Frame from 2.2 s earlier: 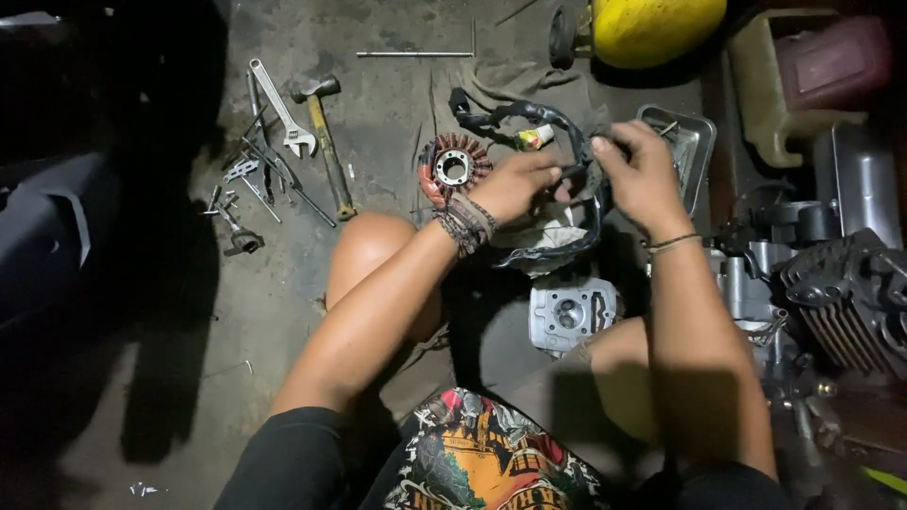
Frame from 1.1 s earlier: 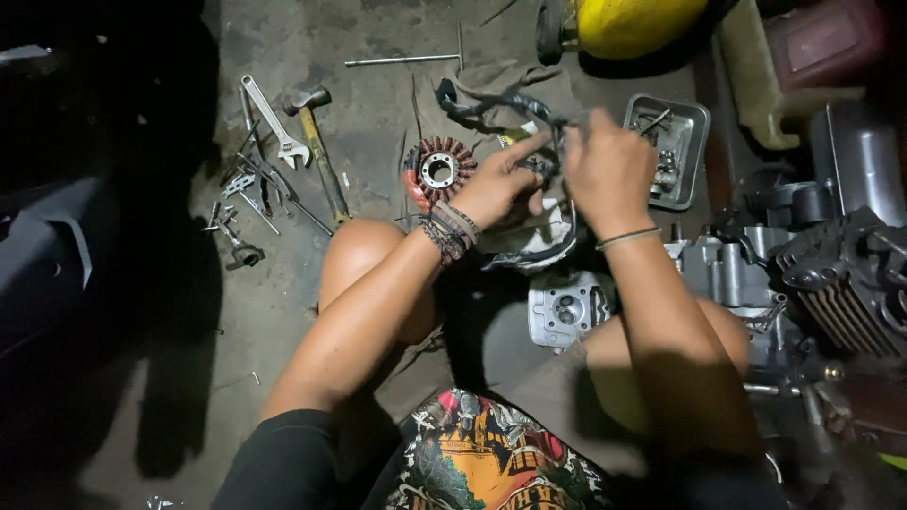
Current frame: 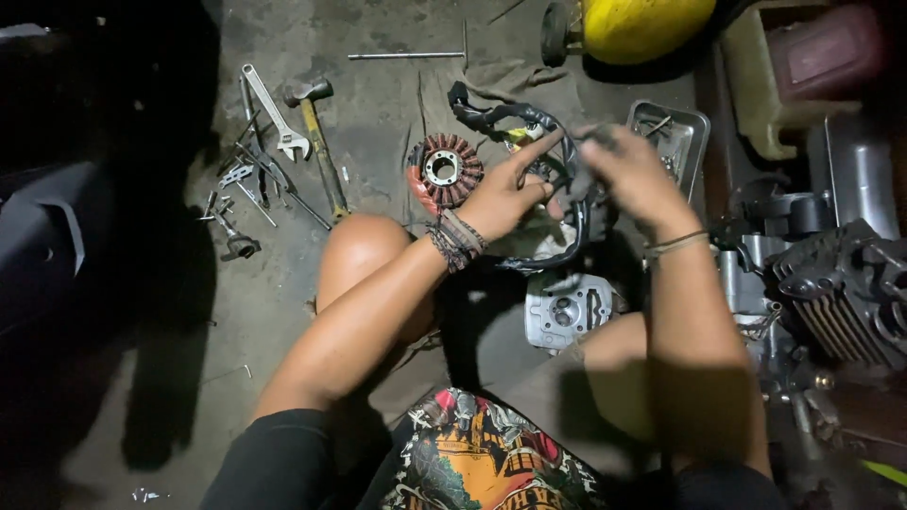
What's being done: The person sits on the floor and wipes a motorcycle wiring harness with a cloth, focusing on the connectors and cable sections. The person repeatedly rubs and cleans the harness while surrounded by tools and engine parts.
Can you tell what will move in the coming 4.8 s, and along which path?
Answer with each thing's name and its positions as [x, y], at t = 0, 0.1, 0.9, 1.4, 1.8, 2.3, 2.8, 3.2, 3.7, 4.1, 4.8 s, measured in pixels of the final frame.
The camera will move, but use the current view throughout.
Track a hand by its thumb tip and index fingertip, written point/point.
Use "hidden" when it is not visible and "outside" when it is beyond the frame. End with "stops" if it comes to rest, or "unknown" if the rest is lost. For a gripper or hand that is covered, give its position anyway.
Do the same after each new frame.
black motorcycle wiring harness: [567, 147] [552, 136] [569, 138] [574, 151] [572, 140] [578, 155] [533, 140] [524, 150] [539, 161] [543, 158] [536, 152]
small dark grey cloth: [592, 167] [570, 164] [573, 159] [631, 149] [582, 158] [617, 164] [556, 152] [541, 165] [596, 154] [602, 166] [644, 153]
left hand: [549, 190]/[563, 132] [551, 193]/[563, 134] [543, 181]/[571, 158] [538, 183]/[566, 154] [546, 190]/[564, 165] [545, 189]/[569, 163] [536, 153]/[540, 157] [519, 124]/[531, 149] [529, 147]/[519, 137] [524, 146]/[516, 132] [511, 140]/[502, 124]
right hand: [591, 148]/[582, 138] [562, 174]/[565, 162] [569, 167]/[570, 162] [643, 110]/[607, 132] [571, 167]/[587, 152] [612, 121]/[608, 159] [562, 159]/[568, 149] [548, 173]/[566, 162] [591, 134]/[584, 135] [598, 146]/[593, 136] [612, 149]/[610, 143]

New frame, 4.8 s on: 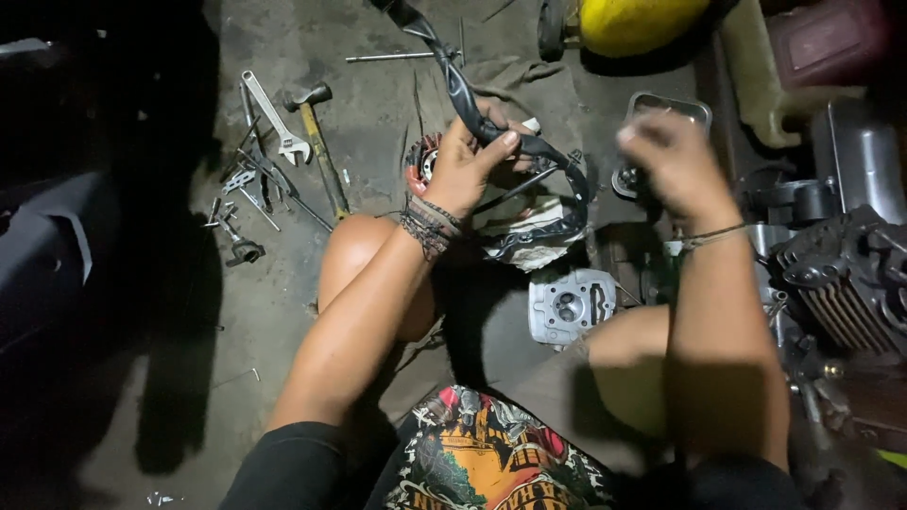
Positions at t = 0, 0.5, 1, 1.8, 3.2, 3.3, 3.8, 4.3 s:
black motorcycle wiring harness: [536, 147] [539, 137] [537, 151] [532, 152] [538, 129] [541, 130] [547, 132] [532, 132]
small dark grey cloth: [645, 144] [574, 162] [591, 163] [621, 164] [552, 176] [564, 185] [603, 204] [537, 197]
left hand: [509, 137]/[500, 121] [508, 122]/[509, 109] [512, 120]/[533, 145] [482, 109]/[513, 132] [530, 149]/[540, 144] [535, 151]/[541, 143] [531, 143]/[542, 136] [529, 143]/[532, 133]
right hand: [612, 142]/[610, 136] [551, 174]/[573, 169] [530, 182]/[574, 173] [604, 172]/[597, 161] [566, 190]/[558, 163] [573, 208]/[563, 183] [592, 196]/[583, 185] [542, 182]/[532, 176]

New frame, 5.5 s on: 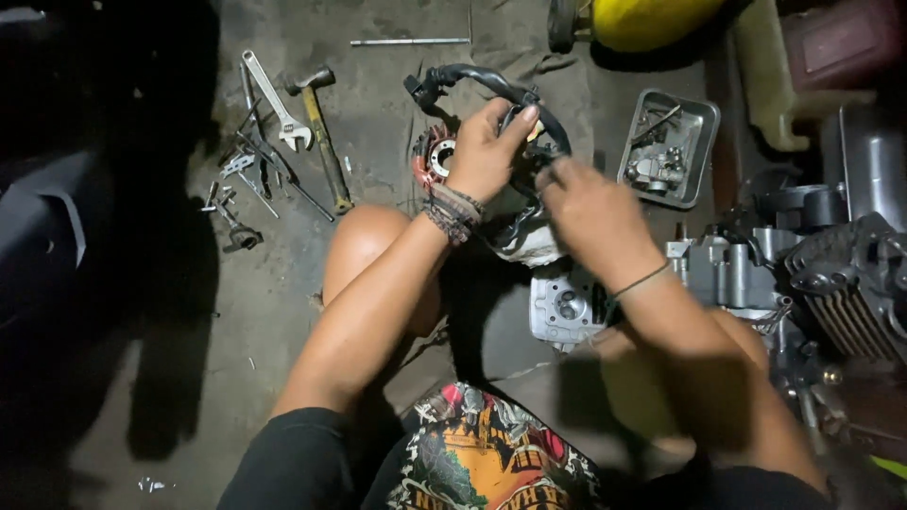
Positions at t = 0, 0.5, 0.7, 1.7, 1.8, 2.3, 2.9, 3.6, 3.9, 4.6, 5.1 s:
black motorcycle wiring harness: [550, 125] [550, 117] [551, 119] [588, 97] [586, 102] [575, 112] [589, 88] [583, 81] [583, 74] [584, 76] [579, 61]
small dark grey cloth: [547, 176] [599, 181] [558, 175] [587, 164] [587, 170] [586, 197] [571, 159] [566, 171] [589, 181] [572, 176] [560, 183]
left hand: [534, 113]/[530, 121] [529, 99]/[525, 112] [533, 106]/[523, 116] [545, 186]/[535, 179] [555, 181]/[540, 170] [551, 176]/[540, 163] [547, 162]/[539, 149] [546, 163]/[541, 136] [544, 159]/[539, 147] [541, 151]/[536, 141] [547, 150]/[537, 140]
right hand: [554, 199]/[545, 178] [586, 189]/[576, 171] [564, 195]/[553, 167] [570, 169]/[592, 169] [568, 171]/[585, 170] [596, 166]/[576, 168] [566, 186]/[560, 170] [561, 177]/[560, 164] [594, 161]/[594, 149] [559, 174]/[569, 158] [561, 159]/[562, 144]

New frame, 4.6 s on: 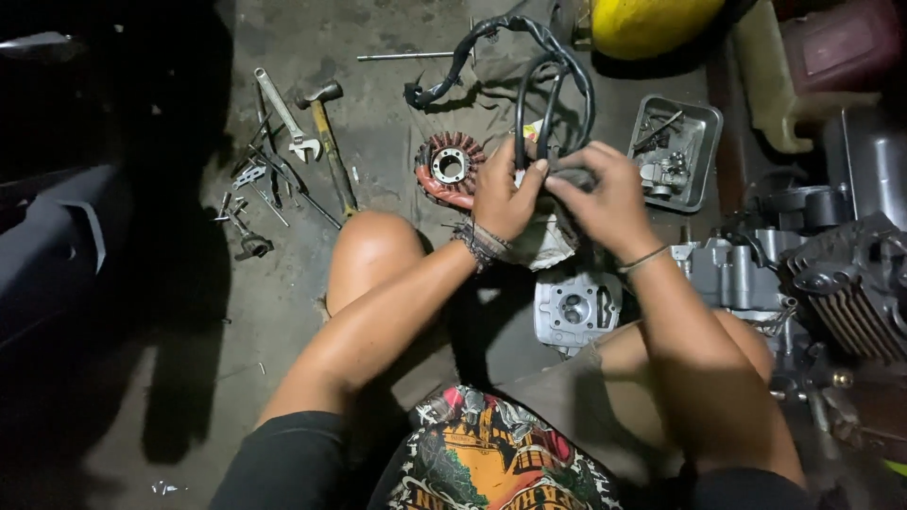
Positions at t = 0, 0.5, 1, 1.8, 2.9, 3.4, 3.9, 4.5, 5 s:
black motorcycle wiring harness: [578, 85] [573, 71] [588, 85] [567, 86] [566, 99] [562, 95] [562, 108] [552, 102] [542, 105]
small dark grey cloth: [570, 181] [558, 189] [580, 150] [576, 178] [565, 145] [596, 192] [559, 179] [578, 125] [588, 180]
left hand: [539, 157]/[534, 148] [544, 157]/[534, 147] [559, 174]/[553, 154] [538, 94]/[542, 98] [556, 92]/[565, 110] [535, 72]/[547, 89] [552, 117]/[546, 119] [541, 105]/[545, 105] [513, 69]/[512, 72]
right hand: [557, 180]/[566, 165] [559, 165]/[559, 150] [569, 137]/[580, 128] [561, 173]/[587, 167] [549, 145]/[567, 132] [586, 199]/[591, 178] [548, 177]/[560, 161] [575, 127]/[576, 109] [587, 184]/[586, 171]

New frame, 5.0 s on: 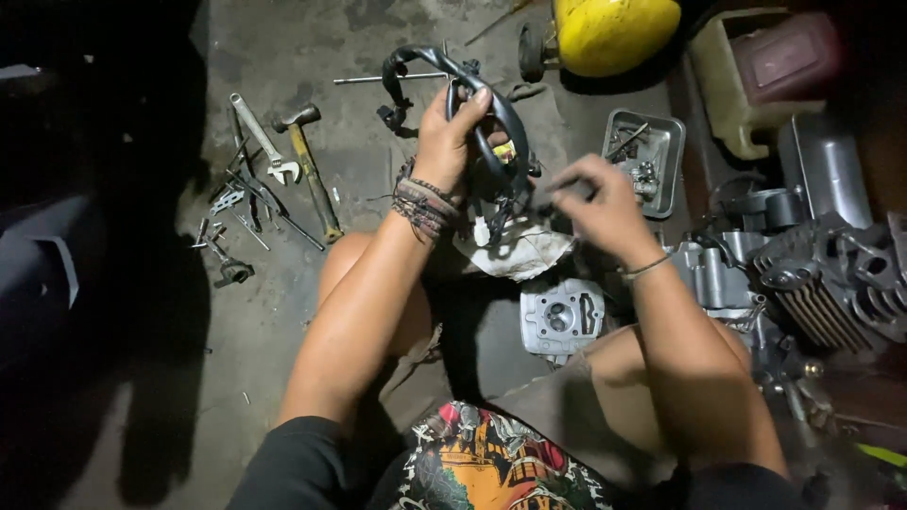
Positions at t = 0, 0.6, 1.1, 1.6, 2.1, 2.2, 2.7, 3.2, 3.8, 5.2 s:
black motorcycle wiring harness: [513, 127] [518, 124] [540, 117] [540, 122] [553, 127] [555, 130] [548, 153] [545, 152] [558, 152] [552, 154]
small dark grey cloth: [561, 195] [523, 227] [524, 227] [525, 232] [534, 239] [539, 239] [537, 246] [563, 226] [550, 240] [638, 175]
left hand: [483, 95]/[483, 97] [495, 103]/[496, 105] [528, 137]/[520, 127] [479, 150]/[462, 122] [512, 189]/[508, 132] [513, 197]/[512, 148] [516, 201]/[520, 160] [537, 218]/[554, 175] [528, 190]/[533, 176] [533, 196]/[539, 201]
right hand: [560, 199]/[559, 187] [536, 219]/[513, 202] [513, 220]/[512, 203] [519, 218]/[520, 201] [521, 232]/[521, 197] [531, 245]/[523, 218] [540, 229]/[548, 239] [557, 186]/[553, 219] [540, 250]/[543, 234] [632, 140]/[621, 170]

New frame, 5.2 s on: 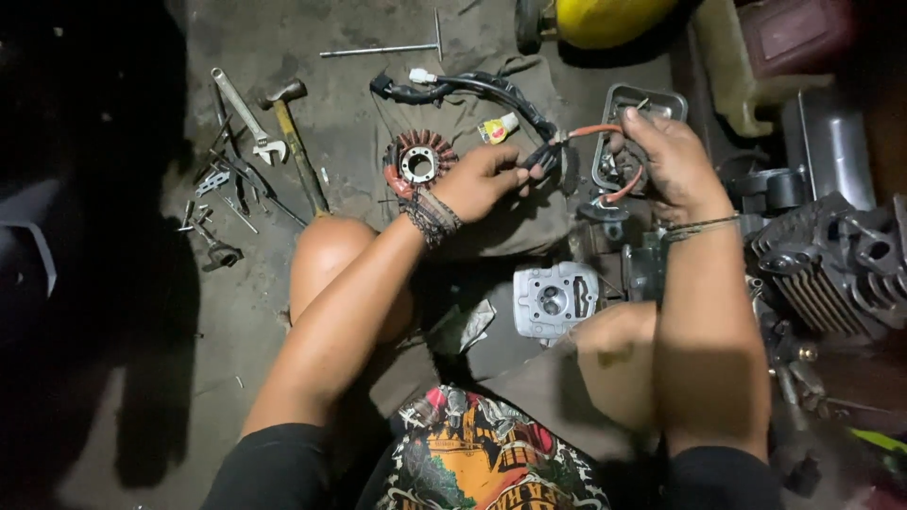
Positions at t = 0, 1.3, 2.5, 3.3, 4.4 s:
small dark grey cloth: [635, 153] [630, 144] [576, 145] [557, 163] [561, 144]
left hand: [525, 175]/[532, 180] [531, 189]/[526, 183] [530, 185]/[530, 188] [537, 188]/[527, 181] [539, 158]/[521, 166]
right hand: [630, 115]/[618, 147] [609, 144]/[627, 155] [580, 130]/[584, 116] [548, 177]/[556, 163] [560, 152]/[570, 131]

